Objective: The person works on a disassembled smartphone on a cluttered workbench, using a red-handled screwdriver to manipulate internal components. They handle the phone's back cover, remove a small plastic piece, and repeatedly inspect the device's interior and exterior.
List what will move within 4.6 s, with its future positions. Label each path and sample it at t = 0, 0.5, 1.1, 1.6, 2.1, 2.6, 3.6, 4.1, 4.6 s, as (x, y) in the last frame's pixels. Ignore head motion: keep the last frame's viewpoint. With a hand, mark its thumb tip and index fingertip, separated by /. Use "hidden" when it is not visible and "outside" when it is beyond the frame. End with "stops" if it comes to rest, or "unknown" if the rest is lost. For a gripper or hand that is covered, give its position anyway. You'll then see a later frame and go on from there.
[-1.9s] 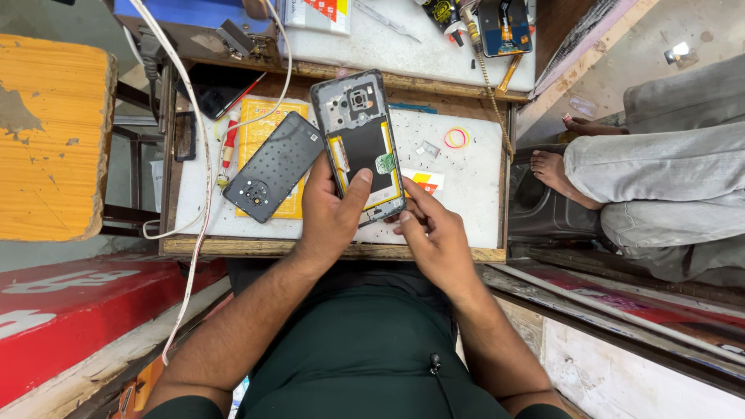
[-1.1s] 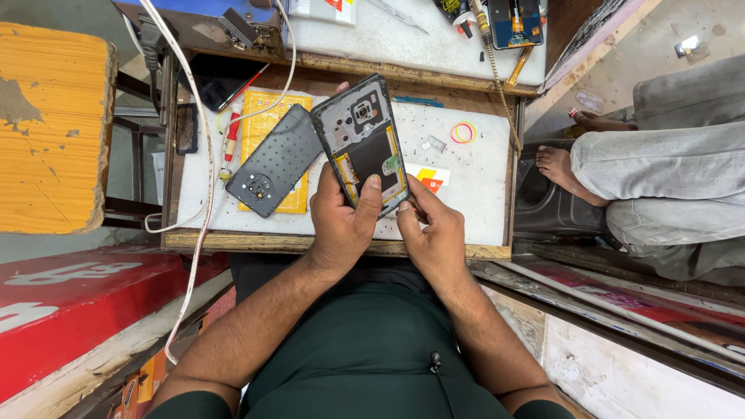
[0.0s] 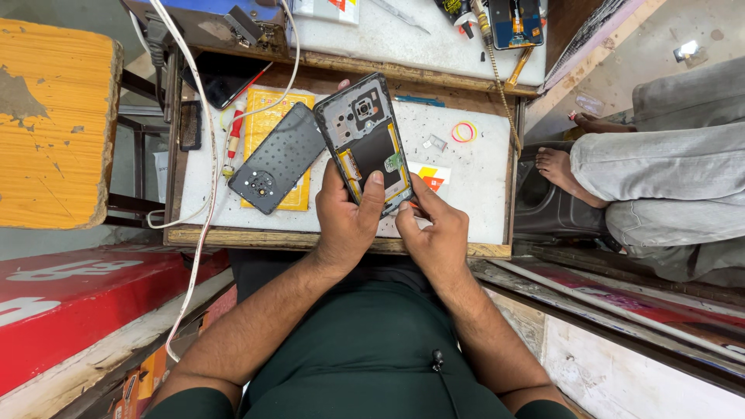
opened smartphone with exposed internals: (363, 147) (364, 150) (367, 152) (372, 152) (431, 219) (340, 131) (349, 140) stops
left hand: (377, 176)/(368, 154) (378, 178)/(369, 155) (379, 181)/(372, 159) (385, 187)/(373, 173) (415, 217)/(409, 201) (354, 162)/(337, 135) (364, 166)/(354, 138) (366, 166)/(358, 143) (364, 167)/(355, 146)
right hand: (405, 205)/(411, 171) (406, 206)/(411, 172) (416, 203)/(416, 177) (408, 204)/(408, 177) (415, 201)/(404, 190) (419, 211)/(416, 225) (394, 196)/(396, 164) (397, 193)/(397, 164) (394, 189)/(395, 163)

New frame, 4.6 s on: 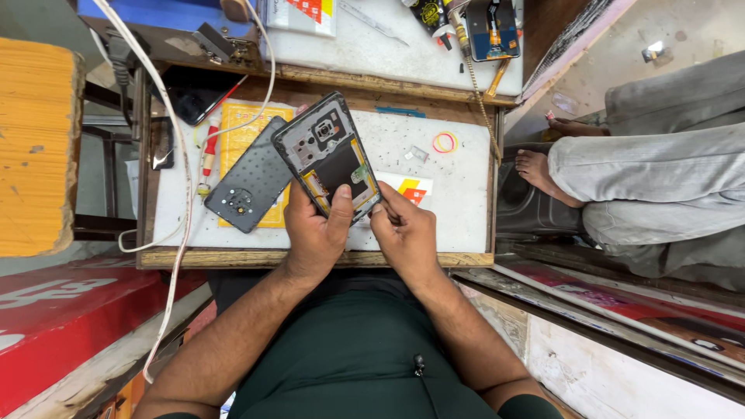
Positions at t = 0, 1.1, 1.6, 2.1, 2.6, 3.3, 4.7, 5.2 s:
opened smartphone with exposed internals: (328, 159) (332, 157) (333, 161) (356, 175) (360, 161) (411, 161) (424, 170) (413, 183)
left hand: (345, 189)/(336, 166) (351, 188)/(341, 166) (352, 190)/(339, 168) (367, 202)/(352, 180) (365, 183)/(352, 160) (364, 196)/(366, 179) (375, 219)/(369, 185) (364, 224)/(364, 194)
right hand: (376, 207)/(377, 180) (382, 201)/(380, 177) (383, 201)/(379, 179) (378, 203)/(369, 201) (390, 217)/(384, 227) (421, 157)/(388, 133) (432, 174)/(411, 142) (416, 196)/(397, 159)

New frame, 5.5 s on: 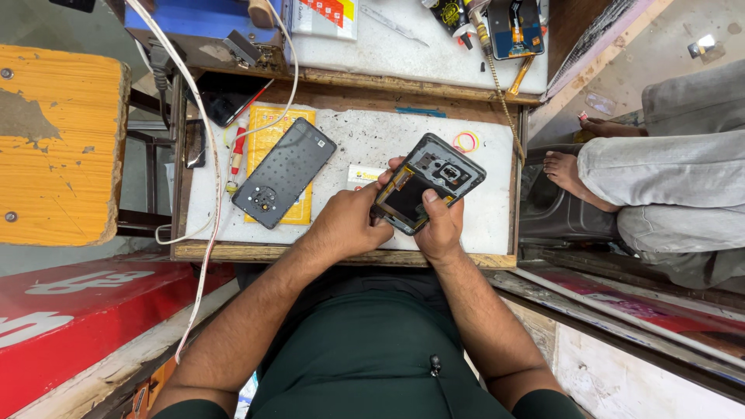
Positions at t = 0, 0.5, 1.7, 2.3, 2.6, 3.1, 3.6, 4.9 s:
opened smartphone with exposed internals: (426, 184) (428, 180) (444, 189) (443, 200) (473, 174) (472, 177) (427, 230) (472, 167)
left hand: (383, 224)/(378, 203) (381, 224)/(378, 198) (393, 207)/(394, 209) (390, 212)/(379, 218) (390, 236)/(381, 241) (394, 217)/(393, 203) (387, 205)/(379, 211) (383, 222)/(375, 227)
right hand: (427, 194)/(409, 160) (432, 187)/(409, 157) (445, 200)/(450, 155) (440, 212)/(442, 164) (485, 182)/(490, 135) (485, 187)/(476, 143) (421, 236)/(431, 206) (490, 172)/(463, 137)

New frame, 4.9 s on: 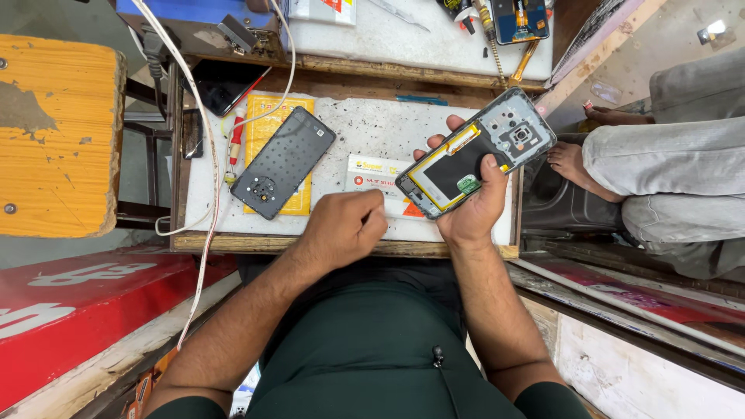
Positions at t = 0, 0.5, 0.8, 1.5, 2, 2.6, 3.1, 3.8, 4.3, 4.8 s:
opened smartphone with exposed internals: (474, 154) (445, 181) (444, 180) (434, 177) (441, 169) (439, 178) (421, 196) (466, 175) (446, 186) (419, 212)
left hand: (383, 210)/(375, 216) (385, 204)/(383, 197) (382, 201)/(382, 194) (378, 199)/(378, 191) (379, 194)/(379, 186) (380, 191)/(380, 182) (384, 189)/(375, 190) (392, 195)/(392, 180) (388, 194)/(387, 184) (387, 191)/(375, 191)
right hand: (492, 158)/(464, 123) (442, 196)/(418, 159) (441, 194)/(428, 152) (430, 189)/(417, 152) (442, 180)/(428, 142) (433, 190)/(422, 152) (416, 209)/(409, 169) (473, 188)/(488, 137) (440, 198)/(429, 158) (413, 218)/(423, 193)

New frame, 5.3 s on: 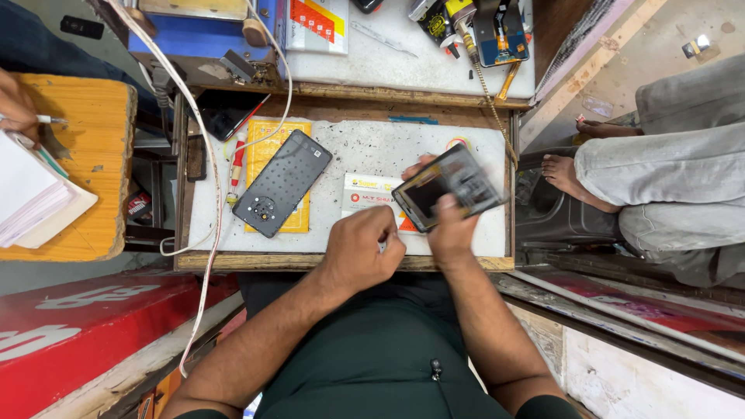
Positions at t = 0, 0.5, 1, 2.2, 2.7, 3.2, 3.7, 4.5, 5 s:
opened smartphone with exposed internals: (446, 187) (463, 174) (421, 214) (461, 180) (445, 192) (452, 179) (402, 183) (393, 189) (389, 188)
left hand: (392, 236)/(387, 233) (387, 211)/(384, 199) (385, 204)/(376, 205) (387, 210)/(385, 203) (383, 210)/(377, 207) (381, 208)/(375, 209) (378, 208)/(383, 199) (383, 211)/(377, 187) (381, 210)/(376, 187)
right hand: (440, 193)/(435, 157) (476, 176)/(461, 144) (416, 225)/(403, 187) (469, 183)/(459, 145) (444, 200)/(431, 163) (469, 171)/(432, 151) (436, 176)/(420, 151) (420, 198)/(439, 139) (415, 199)/(431, 141)

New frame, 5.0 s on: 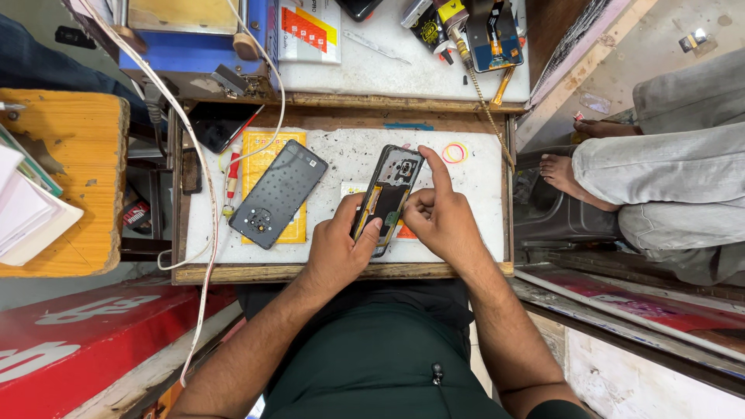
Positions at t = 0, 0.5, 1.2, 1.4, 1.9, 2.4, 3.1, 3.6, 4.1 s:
opened smartphone with exposed internals: (385, 199) (382, 201) (384, 203) (383, 201) (385, 202) (386, 212) (407, 215) (418, 228) (392, 227)
left hand: (378, 221)/(372, 199) (373, 221)/(367, 199) (374, 225)/(367, 202) (374, 223)/(367, 199) (374, 223)/(369, 201) (376, 232)/(369, 208) (394, 251)/(386, 227) (393, 264)/(392, 239) (382, 227)/(398, 203)
right hand: (412, 209)/(427, 150) (407, 211)/(422, 153) (413, 204)/(424, 156) (408, 214)/(424, 155) (409, 216)/(425, 159) (413, 225)/(430, 165) (419, 221)/(416, 216) (425, 231)/(428, 231) (495, 226)/(491, 234)

